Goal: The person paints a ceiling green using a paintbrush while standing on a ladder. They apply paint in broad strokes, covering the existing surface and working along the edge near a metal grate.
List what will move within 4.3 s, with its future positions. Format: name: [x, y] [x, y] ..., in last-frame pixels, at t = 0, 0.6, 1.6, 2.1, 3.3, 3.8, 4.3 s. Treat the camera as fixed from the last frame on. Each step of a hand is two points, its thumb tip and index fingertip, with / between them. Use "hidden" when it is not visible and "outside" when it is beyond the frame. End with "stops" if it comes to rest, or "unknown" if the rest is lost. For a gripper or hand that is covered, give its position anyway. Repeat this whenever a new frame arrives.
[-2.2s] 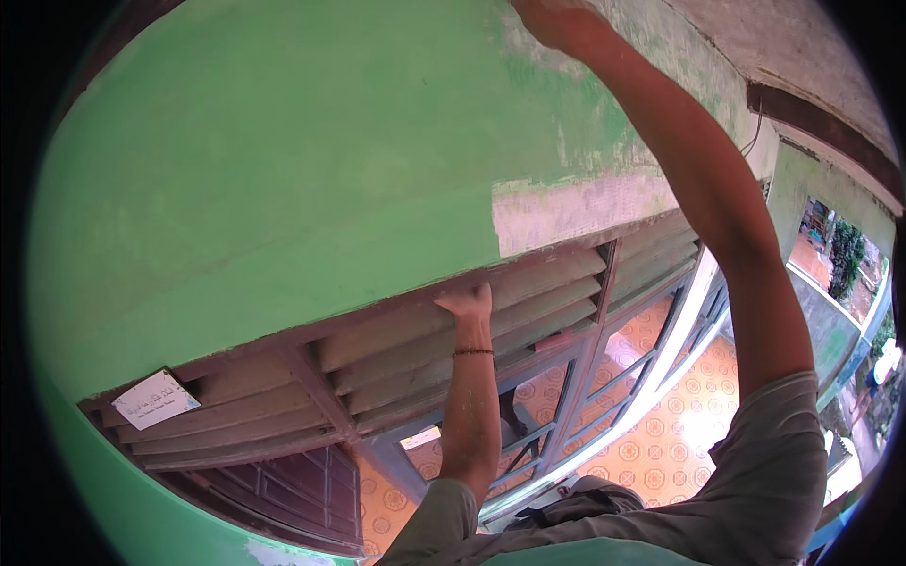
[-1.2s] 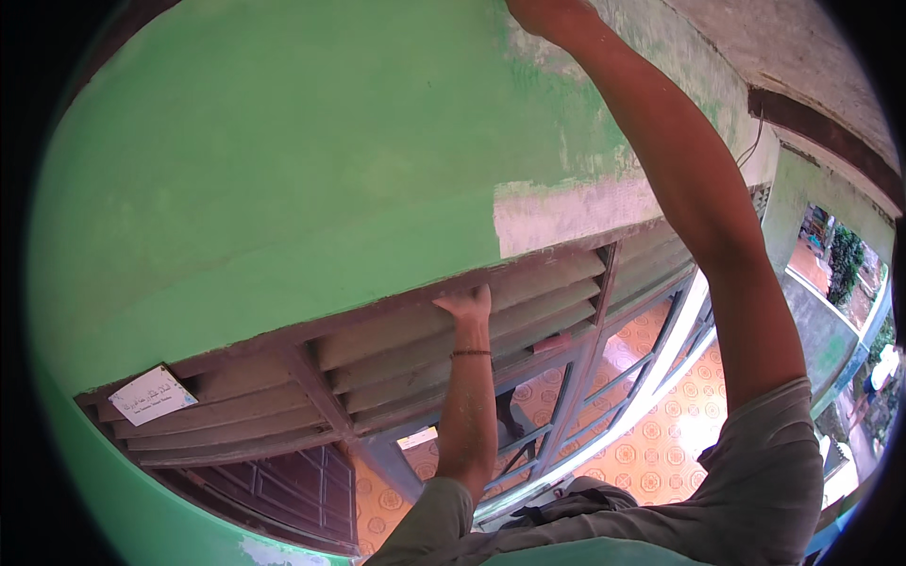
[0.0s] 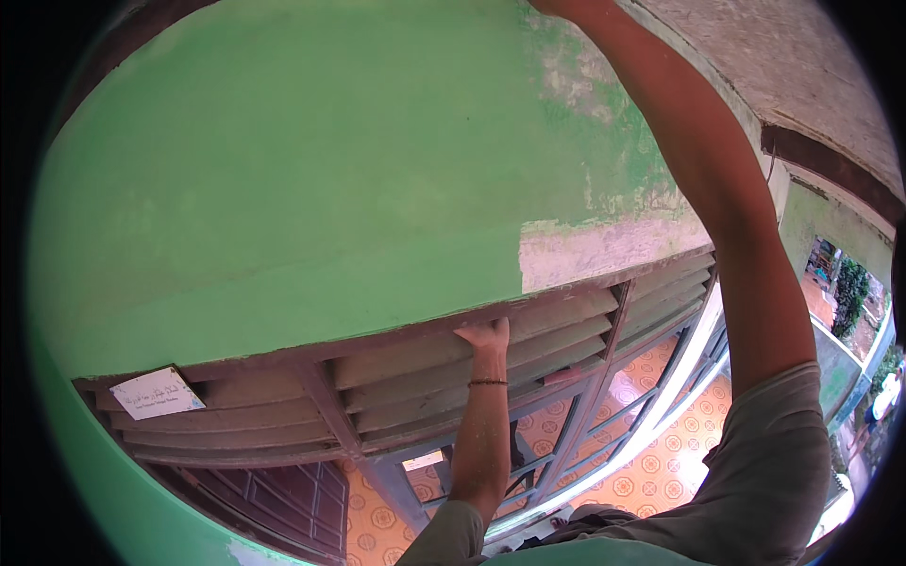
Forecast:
small paintbrush: hidden hidden hidden hidden outside outside [518, 7]

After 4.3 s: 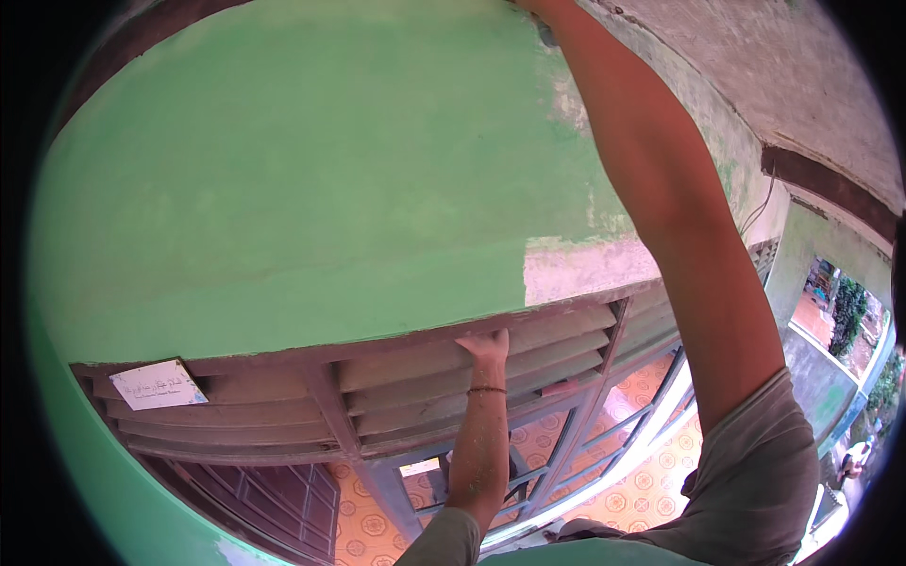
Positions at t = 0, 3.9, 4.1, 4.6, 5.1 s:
small paintbrush: [545, 31] [553, 125] [546, 124] [548, 97] [541, 103]
left hand: [443, 318]/[464, 295] [447, 312]/[463, 295] [445, 315]/[461, 298] [494, 310]/[479, 293] [473, 306]/[474, 294]
right hand: outside [557, 165]/[563, 139] [552, 152]/[558, 131] [548, 128]/[553, 104] [555, 113]/[558, 119]

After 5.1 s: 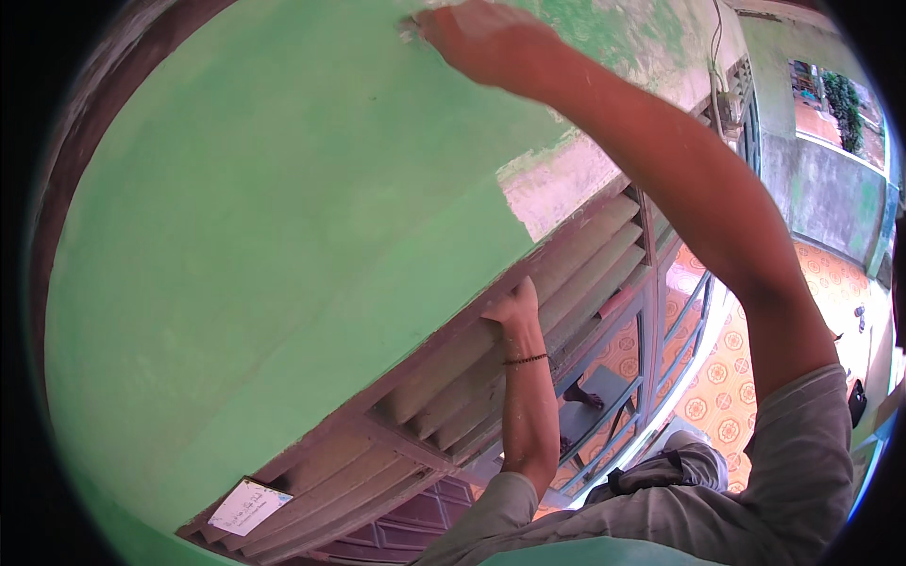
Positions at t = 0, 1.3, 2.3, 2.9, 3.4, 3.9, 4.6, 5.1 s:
small paintbrush: [413, 27] [392, 33] hidden hidden hidden hidden hidden hidden
left hand: [486, 266]/[480, 252] [459, 283]/[465, 260] [516, 262]/[495, 252] [493, 271]/[489, 252] [502, 270]/[482, 258] [528, 262]/[508, 251] [501, 280]/[490, 262] [500, 280]/[480, 267]
right hand: [433, 26]/[446, 32] [397, 19]/[422, 27] outside outside outside outside outside outside

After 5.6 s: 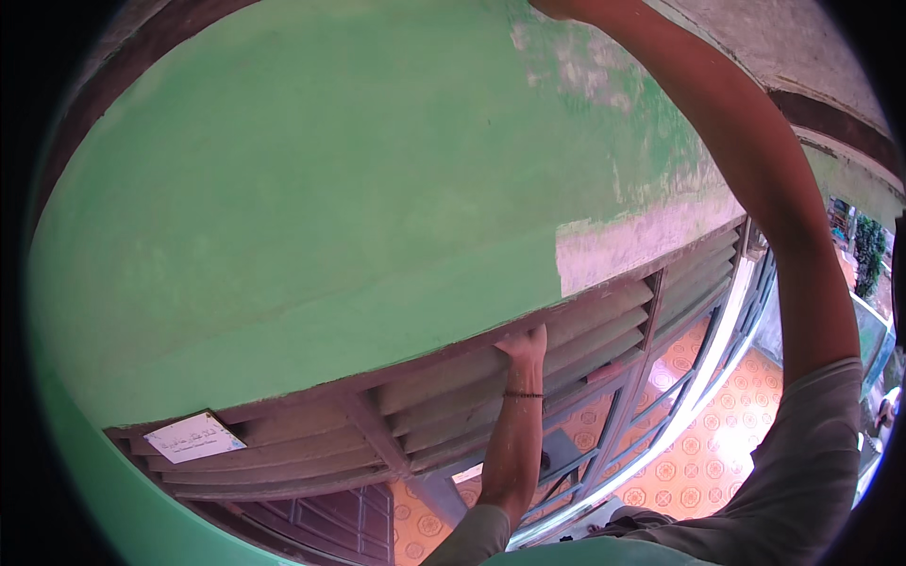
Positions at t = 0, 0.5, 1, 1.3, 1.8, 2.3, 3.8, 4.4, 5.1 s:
left hand: [502, 317]/[498, 295] [512, 311]/[510, 290] [504, 315]/[497, 294] [505, 317]/[501, 295] [522, 315]/[500, 299] [545, 313]/[517, 297] [538, 319]/[514, 304] [528, 314]/[504, 298] [505, 316]/[502, 294]

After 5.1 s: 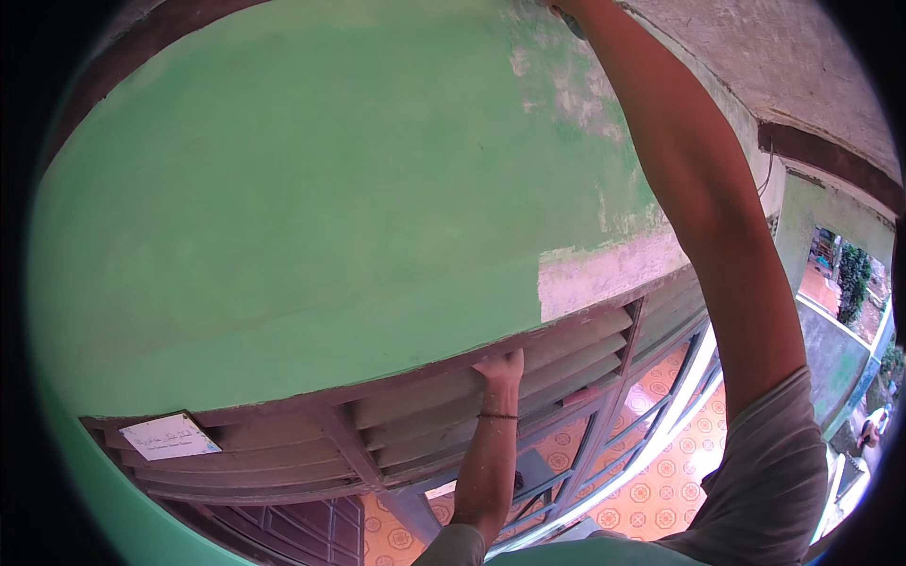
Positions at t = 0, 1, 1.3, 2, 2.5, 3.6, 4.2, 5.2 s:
left hand: [481, 337]/[479, 315] [477, 344]/[475, 321] [480, 341]/[470, 321] [511, 339]/[488, 316] [518, 333]/[495, 312] [517, 333]/[493, 317] [543, 351]/[519, 331] [535, 332]/[513, 316]

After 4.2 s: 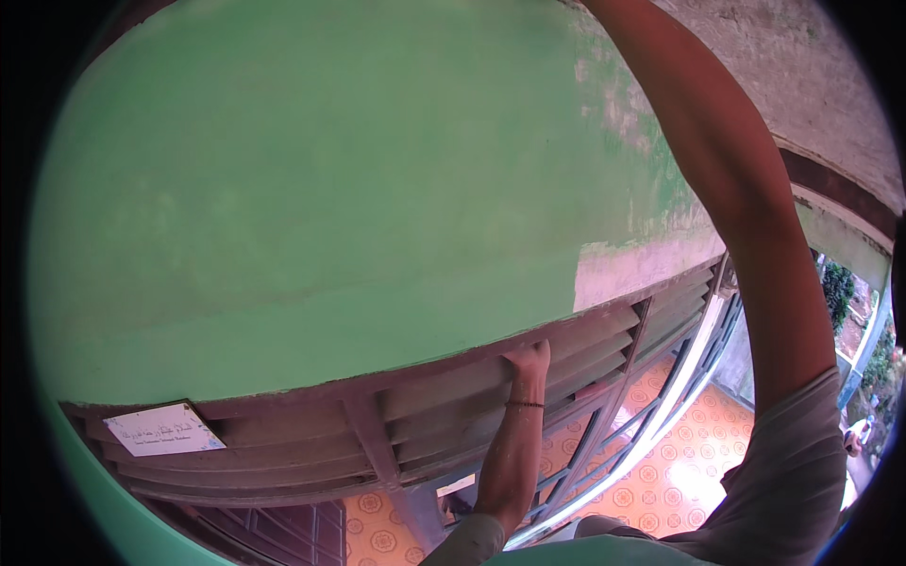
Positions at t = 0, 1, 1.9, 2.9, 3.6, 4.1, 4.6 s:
left hand: [541, 338]/[515, 319] [533, 318]/[510, 303] [485, 322]/[499, 293] [527, 310]/[499, 293] [484, 327]/[492, 298] [529, 312]/[506, 296] [530, 319]/[505, 303]

